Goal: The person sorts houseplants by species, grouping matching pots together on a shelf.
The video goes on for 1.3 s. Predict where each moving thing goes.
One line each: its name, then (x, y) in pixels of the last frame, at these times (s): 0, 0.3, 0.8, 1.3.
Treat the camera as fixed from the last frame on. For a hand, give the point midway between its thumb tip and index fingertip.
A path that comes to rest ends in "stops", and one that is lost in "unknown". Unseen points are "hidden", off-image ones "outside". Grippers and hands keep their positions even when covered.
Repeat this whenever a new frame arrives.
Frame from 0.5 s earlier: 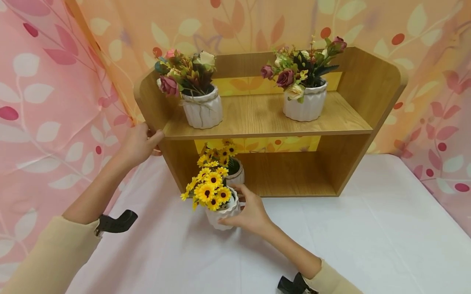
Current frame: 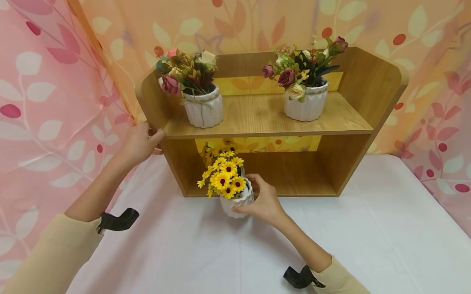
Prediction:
yellow sunflowers in white pot: (231, 189) (236, 184) (249, 178) (262, 171)
right hand: (238, 194) (244, 190) (255, 183) (268, 177)

